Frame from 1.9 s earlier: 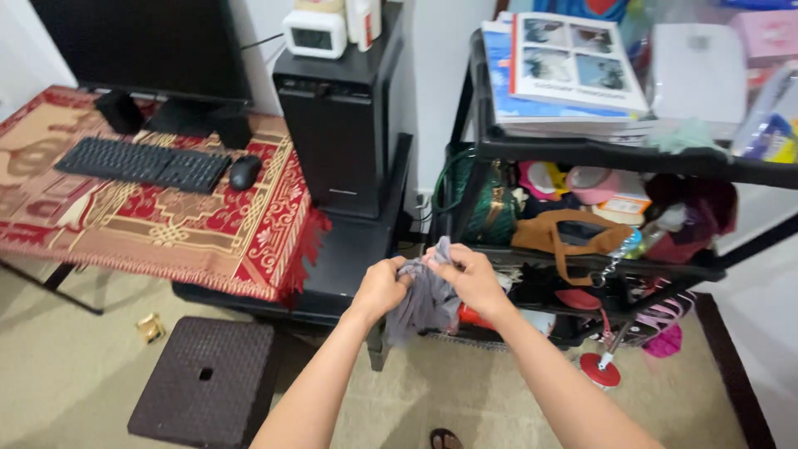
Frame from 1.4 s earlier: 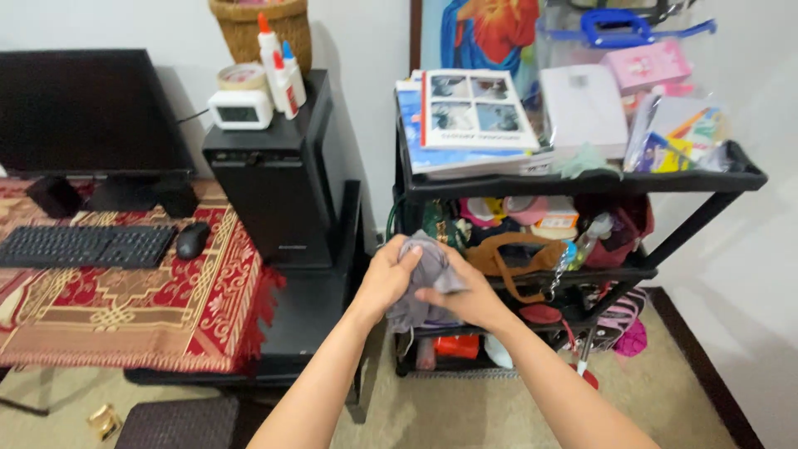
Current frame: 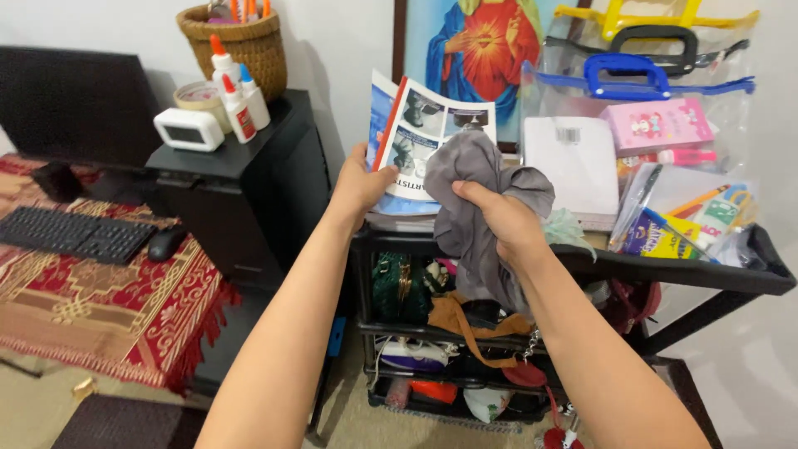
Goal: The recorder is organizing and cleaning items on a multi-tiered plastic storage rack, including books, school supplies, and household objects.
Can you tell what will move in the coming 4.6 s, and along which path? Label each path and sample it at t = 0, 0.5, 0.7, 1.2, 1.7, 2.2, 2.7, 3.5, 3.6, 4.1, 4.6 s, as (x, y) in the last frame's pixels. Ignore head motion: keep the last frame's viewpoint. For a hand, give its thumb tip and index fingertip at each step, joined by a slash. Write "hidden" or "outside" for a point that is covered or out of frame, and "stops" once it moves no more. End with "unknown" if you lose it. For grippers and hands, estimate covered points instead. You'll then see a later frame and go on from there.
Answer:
gray cloth: (480, 212) (448, 241) (432, 277) (353, 384) (326, 352) (281, 293) (257, 318) stops
white National Artists booklet with blue booklet: (426, 143) (394, 173) (340, 202) (234, 342) (240, 357) (210, 346) stops
stack of blue notebooks: (405, 218) (405, 218) (405, 218) (405, 218) (405, 218) (405, 218) (406, 167) (430, 159) stops
left hand: (396, 168)/(383, 147) (353, 219)/(346, 196) (316, 225)/(313, 215) (231, 376)/(242, 355) (243, 386)/(245, 372) (231, 328)/(193, 324) (343, 202)/(342, 189) (397, 159)/(393, 171) (397, 164)/(392, 173) (399, 167)/(390, 171) (396, 163)/(391, 158)
right hand: (460, 184)/(450, 188) (421, 231)/(435, 206) (392, 277)/(408, 260) (304, 377)/(307, 340) (293, 347)/(303, 326) (244, 311)/(298, 271) (443, 198)/(451, 184) (483, 160)/(479, 163) (474, 161)/(484, 155) (498, 168)/(491, 153) (490, 189)/(483, 163)

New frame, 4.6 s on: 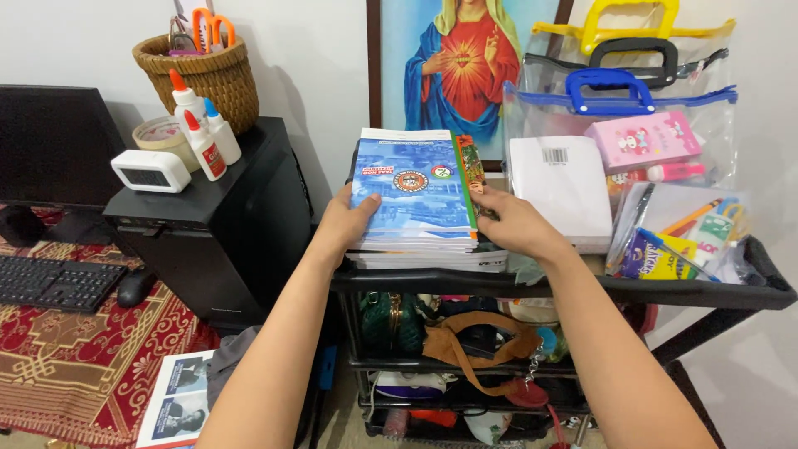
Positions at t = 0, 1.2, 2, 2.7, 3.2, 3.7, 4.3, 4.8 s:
yellow pencil: hidden hidden hidden (503, 167) (361, 106) (264, 29) (228, 3) (224, 13)
left hand: (377, 197)/(372, 189) (489, 243)/(486, 224) (487, 251)/(479, 232) (495, 237)/(485, 226) (295, 164)/(307, 165) (177, 88)/(164, 68) (178, 69)/(158, 40) (183, 73)/(167, 45)
right hand: (480, 219)/(471, 189) (492, 238)/(481, 209) (462, 166)/(466, 140) (508, 155)/(487, 159) (338, 121)/(340, 110) (229, 41)/(242, 29) (211, 30)/(216, 22) (216, 53)/(220, 23)

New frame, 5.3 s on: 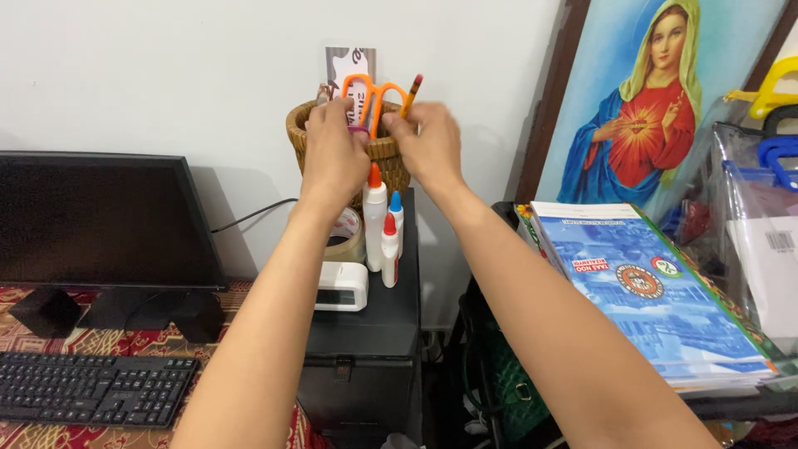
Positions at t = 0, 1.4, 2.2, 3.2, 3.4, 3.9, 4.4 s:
mint green ribbon bow: (791, 341) (791, 341) (771, 338) outside outside outside outside
left hand: (359, 135)/(348, 100) (764, 348)/(780, 310) (753, 447)/(756, 432) outside outside outside outside
right hand: (388, 117)/(404, 128) (771, 334)/(760, 303) outside outside outside outside outside

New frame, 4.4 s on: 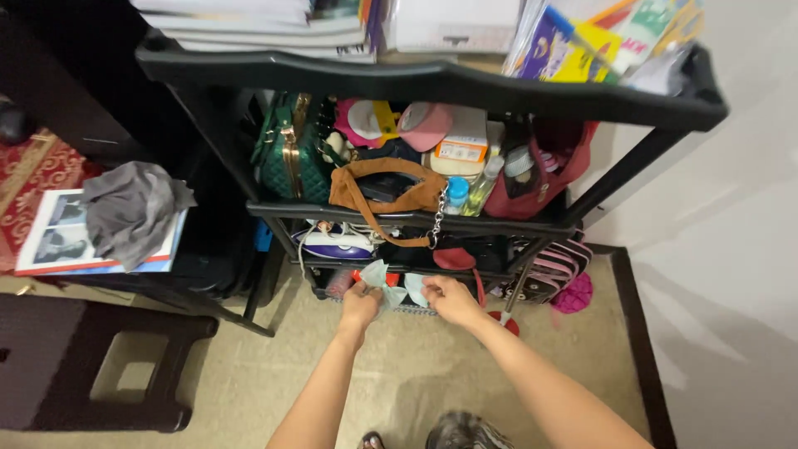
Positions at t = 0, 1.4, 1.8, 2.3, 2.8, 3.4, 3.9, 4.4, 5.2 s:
mint green ribbon bow: (391, 286) (400, 300) (408, 302) (427, 298) hidden hidden hidden hidden hidden
pink, blue and white fabric bag: (420, 287) (437, 281) (438, 283) (434, 282) (431, 278) (436, 279) (432, 277) (429, 270) (421, 272)
left hand: (380, 290)/(382, 285) (398, 299)/(400, 298) (400, 298)/(404, 299) (421, 298)/(419, 294) (427, 295)/(422, 295) (420, 306)/(421, 304) (420, 291)/(414, 293) (420, 280)/(417, 264) (368, 268)/(360, 257)
right hand: (423, 291)/(424, 283) (430, 284)/(432, 261) (428, 310)/(435, 308) (430, 314)/(429, 305) (431, 299)/(428, 289) (427, 298)/(428, 298) (439, 287)/(444, 283) (441, 277)/(439, 269) (418, 274)/(426, 261)

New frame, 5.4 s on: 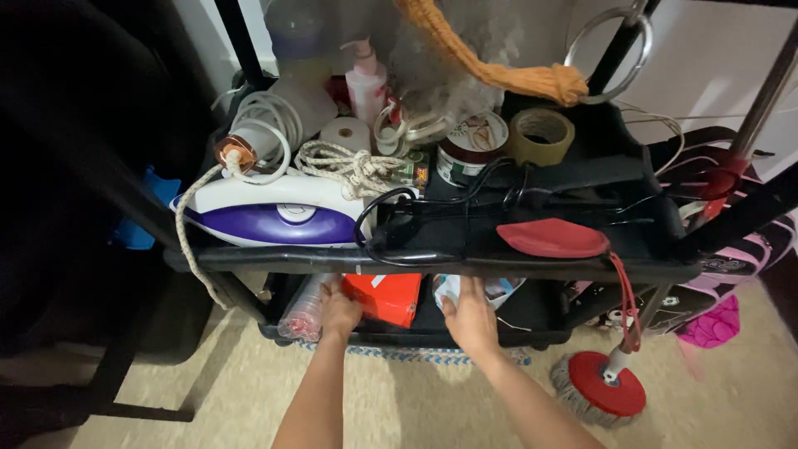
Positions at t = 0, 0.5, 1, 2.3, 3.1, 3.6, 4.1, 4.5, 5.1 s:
pink, blue and white fabric bag: (471, 291) (458, 297) (463, 301) (512, 365) stops
red box with white lettering: (383, 297) (392, 295) (390, 297) (392, 362) stops
coral wristlet pouch: (552, 238) (552, 238) (552, 238) (530, 224) (494, 169) (519, 184) hidden hidden hidden
brown corduroy handbag: (480, 65) (480, 65) (480, 65) (480, 65) (480, 65) (382, 8) outside hidden hidden
left hand: (352, 299)/(331, 273) (370, 306)/(349, 294) (407, 323)/(379, 289) (491, 314)/(493, 296) (492, 277)/(487, 243) (502, 272)/(493, 252) (551, 252)/(531, 242) unknown
right hand: (444, 297)/(459, 268) (460, 294)/(458, 288) (458, 303)/(462, 277) (553, 218)/(563, 214) (510, 194)/(513, 198) (480, 227)/(473, 218) (535, 202)/(510, 207) unknown

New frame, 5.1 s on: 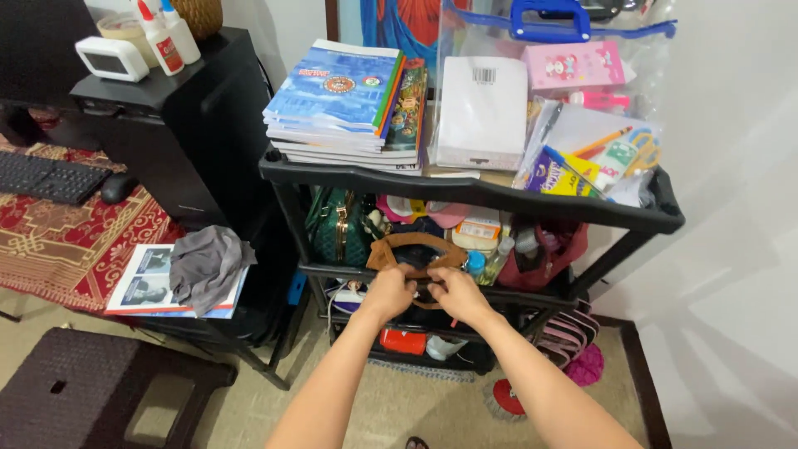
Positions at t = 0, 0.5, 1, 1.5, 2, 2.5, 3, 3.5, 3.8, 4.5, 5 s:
pink and yellow paper flower: (401, 207) (418, 215) (437, 225) (458, 235) (599, 245) hidden hidden hidden hidden hidden hidden
maroon fabric bag: (544, 256) (544, 256) (544, 256) (544, 256) (544, 256) (558, 270) (556, 275) (556, 274) (548, 272) (563, 278) (558, 270)
left hand: (412, 280)/(411, 271) (400, 209)/(396, 208) (398, 205)/(394, 207) (436, 242)/(438, 237) (538, 265)/(541, 259) (583, 270)/(580, 249) (568, 270)/(571, 259) (573, 262)/(572, 259) (566, 259)/(565, 240) (569, 288)/(572, 280) (563, 290)/(549, 287)
right hand: (431, 285)/(430, 272) (426, 251)/(424, 237) (427, 248)/(429, 235) (477, 241)/(473, 243) (621, 254)/(616, 251) (608, 250)/(610, 240) (605, 235)/(601, 227) (591, 233)/(593, 229) (591, 253)/(591, 240) (619, 289)/(621, 264) (605, 316)/(600, 295)

